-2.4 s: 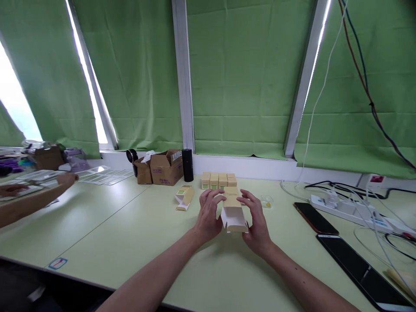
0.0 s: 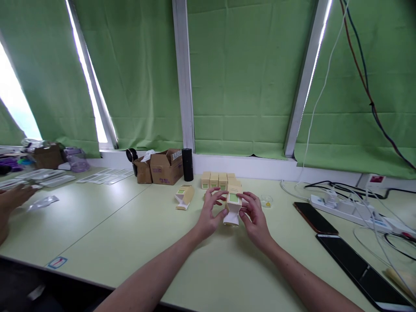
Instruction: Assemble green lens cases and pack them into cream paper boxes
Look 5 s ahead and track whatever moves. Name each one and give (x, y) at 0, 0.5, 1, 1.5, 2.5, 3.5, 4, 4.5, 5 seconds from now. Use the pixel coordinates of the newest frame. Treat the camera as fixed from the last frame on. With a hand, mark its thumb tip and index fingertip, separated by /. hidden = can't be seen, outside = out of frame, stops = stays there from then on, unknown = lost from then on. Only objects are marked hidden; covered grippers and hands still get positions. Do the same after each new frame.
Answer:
left hand: (228, 210)/(228, 194) (230, 209)/(230, 197) (230, 207)/(229, 197) (230, 206)/(230, 197) (231, 208)/(231, 198) (238, 226)/(233, 193) (233, 216)/(231, 194) (230, 211)/(228, 196) (229, 208)/(226, 196)

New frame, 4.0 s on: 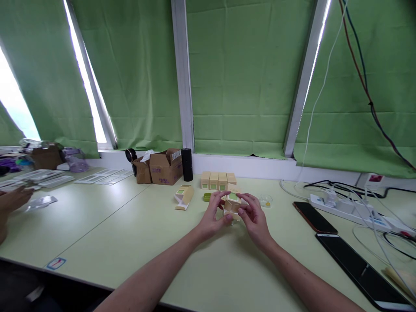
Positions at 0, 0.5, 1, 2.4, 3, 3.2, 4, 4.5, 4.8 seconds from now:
cream paper box: (233, 203) (231, 198) (229, 199) (231, 199) (231, 200) (231, 199) (230, 199) (231, 191) (233, 191)
left hand: (233, 215)/(230, 194) (230, 211)/(228, 195) stops

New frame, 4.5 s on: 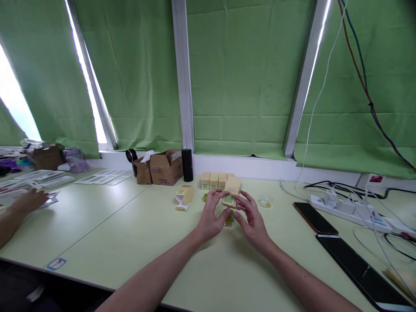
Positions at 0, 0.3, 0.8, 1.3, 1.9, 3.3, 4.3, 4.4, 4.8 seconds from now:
cream paper box: (231, 192) (233, 191) (222, 191) (212, 191) (224, 211) (226, 214) (234, 221) stops
green lens case: (229, 219) (229, 219) (229, 219) (228, 216) (239, 211) (239, 211) (241, 199) (243, 198) (237, 203)
left hand: (230, 209)/(230, 194) (229, 209)/(228, 191) (224, 202)/(216, 188) (214, 196)/(209, 188) (221, 216)/(220, 200) (215, 210)/(221, 197) (224, 217)/(231, 202) stops
right hand: (235, 211)/(234, 197) (234, 213)/(234, 195) (229, 228)/(225, 203) (231, 222)/(229, 205) (243, 217)/(240, 206) (243, 216)/(239, 209) (243, 203)/(243, 193) (244, 202)/(244, 193) (241, 208)/(239, 198)

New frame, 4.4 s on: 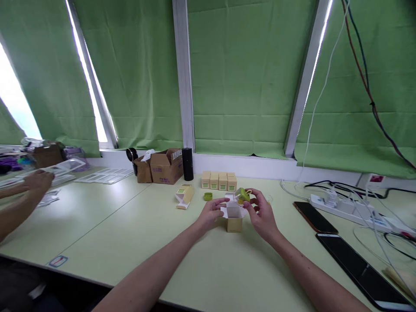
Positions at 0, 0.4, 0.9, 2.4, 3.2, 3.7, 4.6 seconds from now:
green lens case: (243, 197) (238, 202) (237, 208) (233, 214) stops
left hand: (224, 216)/(232, 201) (224, 216)/(231, 201) (224, 216)/(231, 201) (225, 215)/(231, 201) (222, 213)/(229, 201) (221, 211)/(227, 201) (231, 209)/(227, 203)
right hand: (244, 201)/(245, 192) (241, 207)/(240, 197) (242, 214)/(237, 203) (237, 210)/(232, 212) (244, 202)/(244, 205) (243, 205)/(242, 208) (242, 207)/(241, 205)

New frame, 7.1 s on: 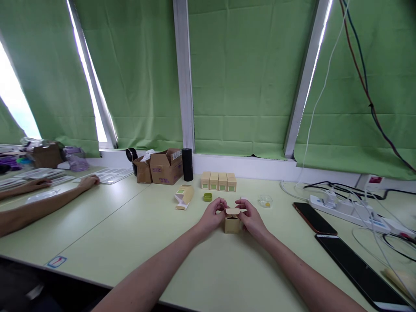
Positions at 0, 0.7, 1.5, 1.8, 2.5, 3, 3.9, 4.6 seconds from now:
left hand: (230, 213)/(227, 209) (228, 211)/(226, 209) (231, 209)/(228, 208) (231, 212)/(228, 209) (230, 216)/(228, 208) (224, 207)/(223, 201) (219, 216)/(221, 212) (219, 216)/(222, 215)
right hand: (235, 211)/(235, 204) (238, 212)/(237, 210) (239, 217)/(238, 218) (240, 219)/(238, 220) (240, 222)/(239, 223) (244, 213)/(242, 207) (247, 220)/(244, 218) (248, 225)/(240, 210)

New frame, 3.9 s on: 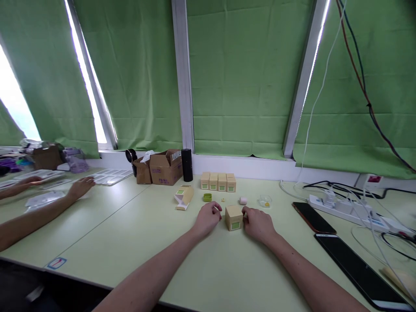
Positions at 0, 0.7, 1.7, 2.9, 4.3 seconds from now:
cream paper box: (233, 218) (234, 218) (245, 184) (239, 182) (238, 181)
left hand: (218, 216)/(221, 213) (219, 216)/(222, 215) (217, 217)/(222, 215) (219, 217)/(224, 216) (205, 203)/(203, 190)
right hand: (247, 220)/(244, 218) (248, 225)/(239, 211) (248, 186)/(245, 178) (236, 186)/(237, 183) (231, 221)/(228, 219)

